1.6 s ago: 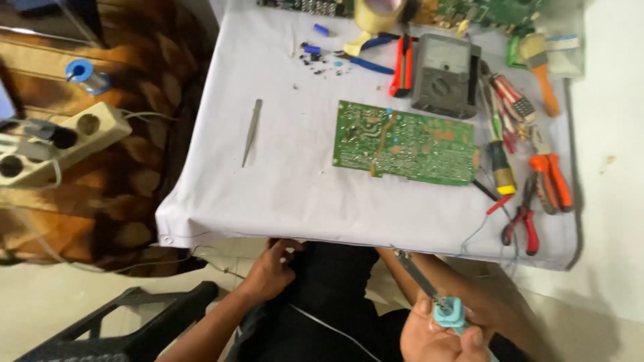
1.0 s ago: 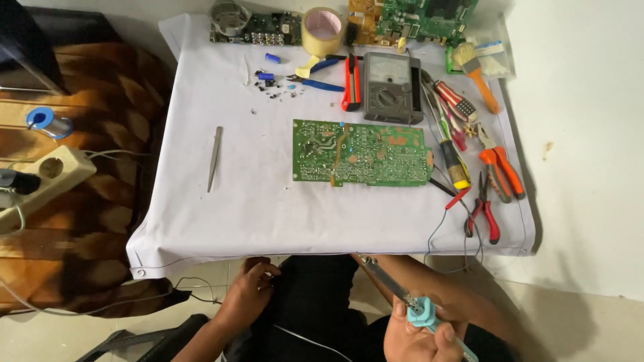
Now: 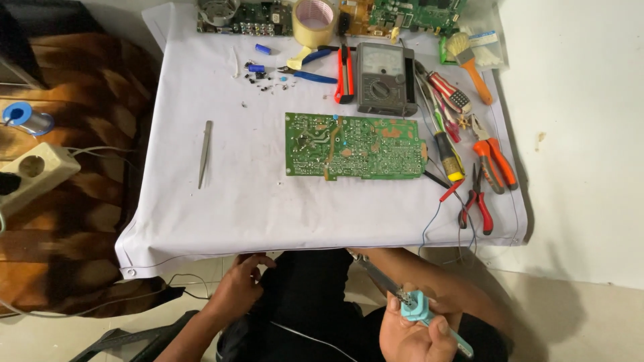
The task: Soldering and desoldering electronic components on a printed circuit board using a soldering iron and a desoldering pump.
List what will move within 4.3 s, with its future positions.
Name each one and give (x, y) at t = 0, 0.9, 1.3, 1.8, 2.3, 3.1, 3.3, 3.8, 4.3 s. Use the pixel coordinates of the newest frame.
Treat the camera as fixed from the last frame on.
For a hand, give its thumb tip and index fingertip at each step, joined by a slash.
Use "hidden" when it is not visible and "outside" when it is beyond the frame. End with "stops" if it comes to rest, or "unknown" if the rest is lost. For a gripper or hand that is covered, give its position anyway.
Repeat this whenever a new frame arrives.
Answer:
light blue soldering iron: (415, 305) (418, 299) (408, 306) (397, 302) (394, 297) (393, 298) (383, 302) (385, 300) (388, 299)
left hand: (255, 287)/(273, 266) (231, 278)/(236, 268) (255, 287)/(263, 275) (253, 274)/(256, 265) (250, 269)/(253, 267) (253, 271)/(260, 268) (258, 276)/(265, 271) (254, 283)/(267, 274) (249, 270)/(247, 270)
right hand: (439, 319)/(430, 307) (409, 303)/(439, 306) (432, 318)/(416, 309) (420, 316)/(402, 317) (418, 311)/(407, 300) (416, 313)/(403, 301) (388, 293)/(398, 313) (409, 315)/(397, 303) (412, 313)/(400, 303)

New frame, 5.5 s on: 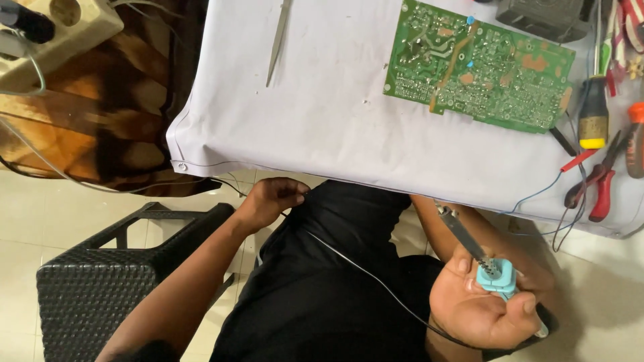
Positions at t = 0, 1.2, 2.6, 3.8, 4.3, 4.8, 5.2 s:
light blue soldering iron: (495, 275) (465, 274) (471, 239) (492, 138) (481, 138) (472, 135) (470, 134)
green printed circuit board: (479, 67) (479, 67) (479, 67) (475, 77) (470, 77) stops
left hand: (303, 200)/(306, 192) (305, 210)/(312, 202) (361, 337)/(382, 335) (372, 95)/(384, 55) (369, 90)/(385, 50) stops
right hand: (525, 299)/(509, 284) (492, 307)/(492, 287) (488, 256)/(488, 248) (503, 147)/(507, 141) (500, 144)/(500, 139) (487, 143)/(487, 139) (485, 142)/(484, 137)

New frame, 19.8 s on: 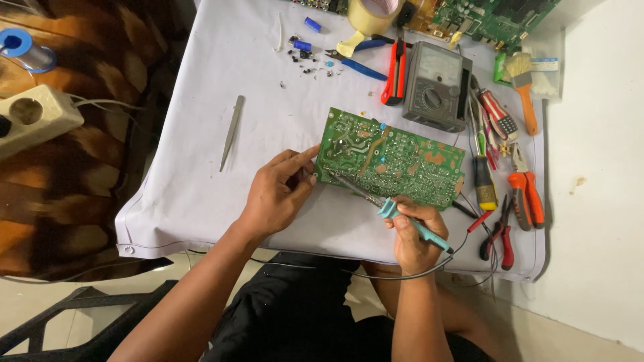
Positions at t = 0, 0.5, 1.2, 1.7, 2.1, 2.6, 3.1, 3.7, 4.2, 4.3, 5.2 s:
light blue soldering iron: (387, 208) (388, 208) (388, 208) (390, 208) (391, 208) (389, 208) (390, 208) (392, 208) (393, 209) (392, 208) (403, 209)
right hand: (398, 216)/(399, 210) (397, 216)/(399, 210) (397, 217)/(397, 212) (401, 217)/(401, 212) (402, 217)/(403, 212) (400, 216)/(400, 213) (400, 217)/(402, 213) (402, 216)/(403, 212) (402, 217)/(403, 214) (402, 216)/(403, 212) (416, 219)/(417, 213)

